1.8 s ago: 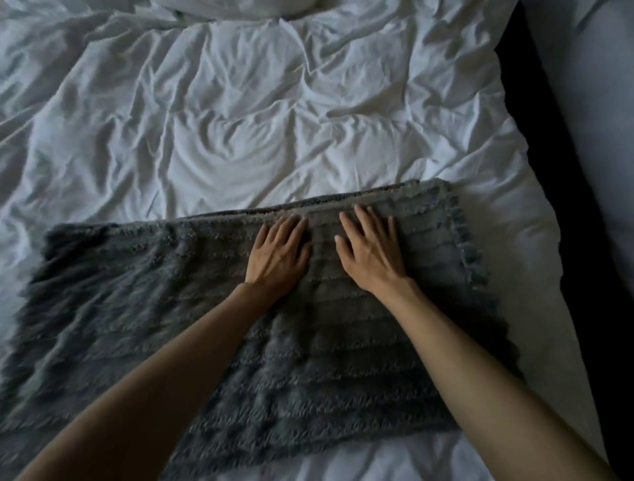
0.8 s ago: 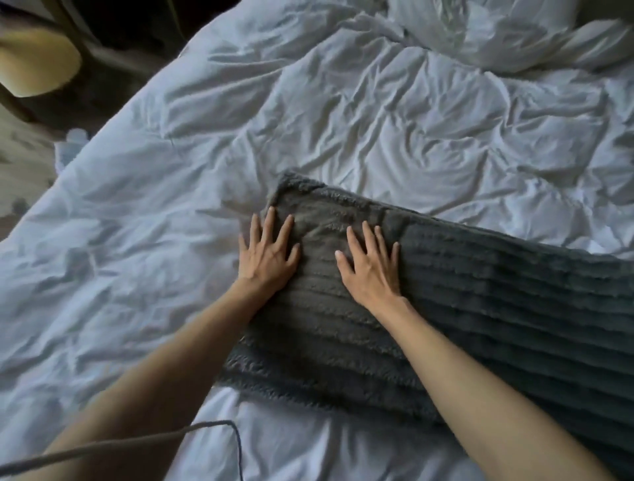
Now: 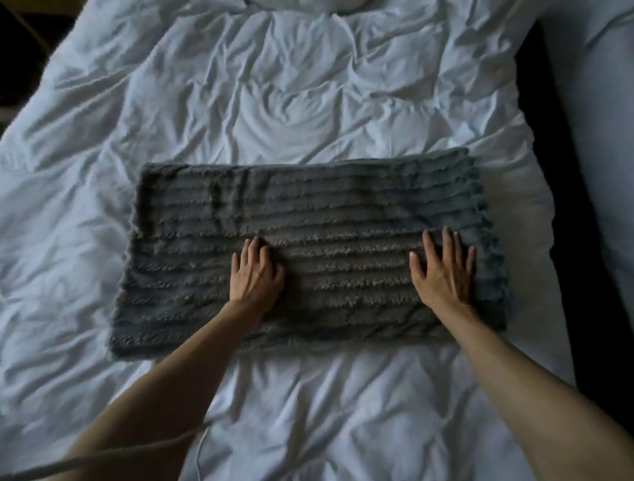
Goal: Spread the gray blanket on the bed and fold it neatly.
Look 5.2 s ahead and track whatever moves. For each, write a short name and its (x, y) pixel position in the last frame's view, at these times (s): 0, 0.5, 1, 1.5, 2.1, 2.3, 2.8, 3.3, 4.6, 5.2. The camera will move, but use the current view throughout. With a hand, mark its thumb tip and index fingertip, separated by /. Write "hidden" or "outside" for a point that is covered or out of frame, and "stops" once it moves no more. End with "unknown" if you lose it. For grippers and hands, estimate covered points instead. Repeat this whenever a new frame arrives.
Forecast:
gray ribbed fleece blanket: (307, 250) (318, 252) (298, 246) (191, 251) (177, 265) (192, 262) (207, 265) (307, 479) outside (300, 476)
left hand: (281, 263)/(268, 243) (371, 245)/(363, 212) (307, 237)/(315, 227) (111, 288)/(117, 266) (104, 321)/(107, 311) (111, 336)/(100, 327) (107, 322)/(121, 325) (145, 459)/(145, 445) (206, 443)/(172, 395) (175, 404)/(171, 399)
right hand: (413, 256)/(428, 237) (452, 233)/(450, 241) (357, 174)/(355, 186) (89, 231)/(156, 166) (218, 225)/(242, 212) (239, 260)/(262, 253) (269, 302)/(272, 304) outside (341, 430)/(320, 356) (330, 368)/(341, 360)

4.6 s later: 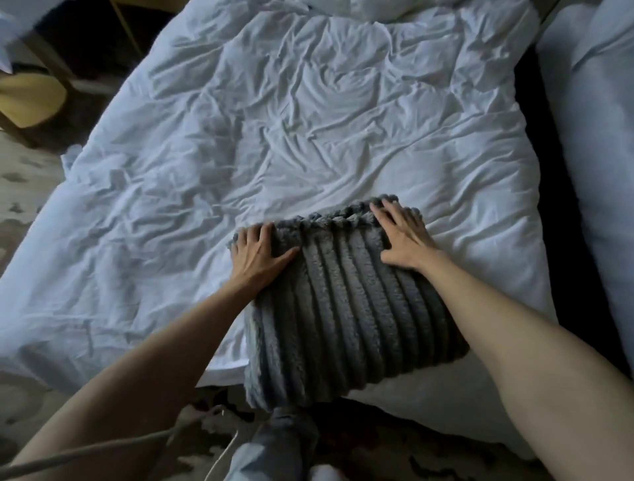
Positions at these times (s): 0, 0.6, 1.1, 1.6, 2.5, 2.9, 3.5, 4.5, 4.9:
left hand: (295, 250)/(269, 226) (269, 235)/(265, 234) (279, 245)/(272, 248) (284, 230)/(275, 226) (305, 279)/(286, 259) (311, 275)/(291, 256) (333, 319)/(294, 295) (285, 253)/(241, 247) (280, 260)/(239, 266)
right hand: (384, 256)/(374, 204) (375, 227)/(381, 228) (377, 238)/(371, 236) (388, 233)/(396, 211) (358, 266)/(374, 241) (356, 263)/(370, 238) (360, 303)/(379, 270) (367, 229)/(390, 213) (381, 240)/(398, 237)

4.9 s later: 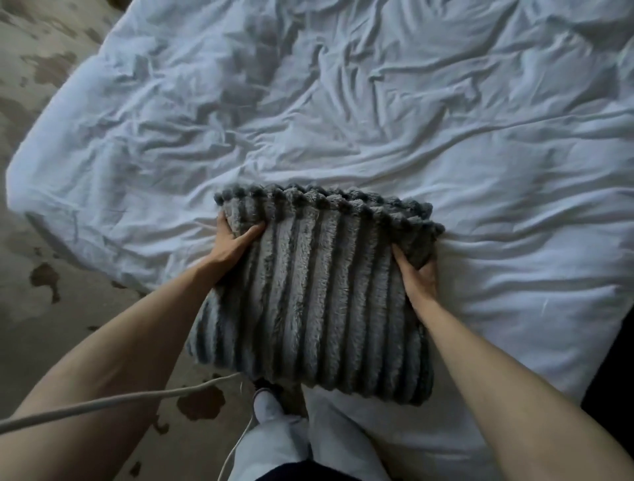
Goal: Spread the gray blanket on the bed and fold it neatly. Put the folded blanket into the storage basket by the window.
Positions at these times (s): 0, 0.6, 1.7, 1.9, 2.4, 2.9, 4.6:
gray ribbed fleece blanket: (319, 293) (255, 270) outside outside outside outside outside
left hand: (264, 223)/(227, 211) (158, 249)/(163, 252) outside outside outside outside outside
right hand: (392, 244)/(422, 244) (322, 223)/(335, 213) outside outside outside outside outside

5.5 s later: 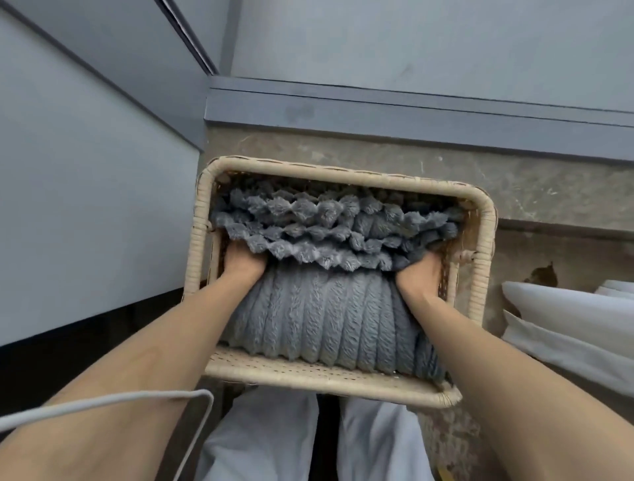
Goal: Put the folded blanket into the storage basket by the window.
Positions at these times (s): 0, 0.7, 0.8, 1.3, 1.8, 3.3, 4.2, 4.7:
gray ribbed fleece blanket: (332, 283) (335, 283) (337, 283) (336, 288) (328, 284) (327, 271) (330, 268) (338, 312)
left hand: (261, 247)/(248, 237) (280, 222)/(280, 202) (283, 221)/(280, 204) (291, 216)/(284, 202) (249, 335)/(295, 274) (301, 275)/(291, 209) (320, 312)/(281, 255) (273, 346)/(264, 320)
right hand: (401, 250)/(409, 245) (395, 234)/(377, 207) (389, 227)/(372, 203) (377, 225)/(370, 210) (405, 343)/(362, 279) (357, 250)/(377, 211) (338, 310)/(373, 261) (433, 361)/(429, 335)

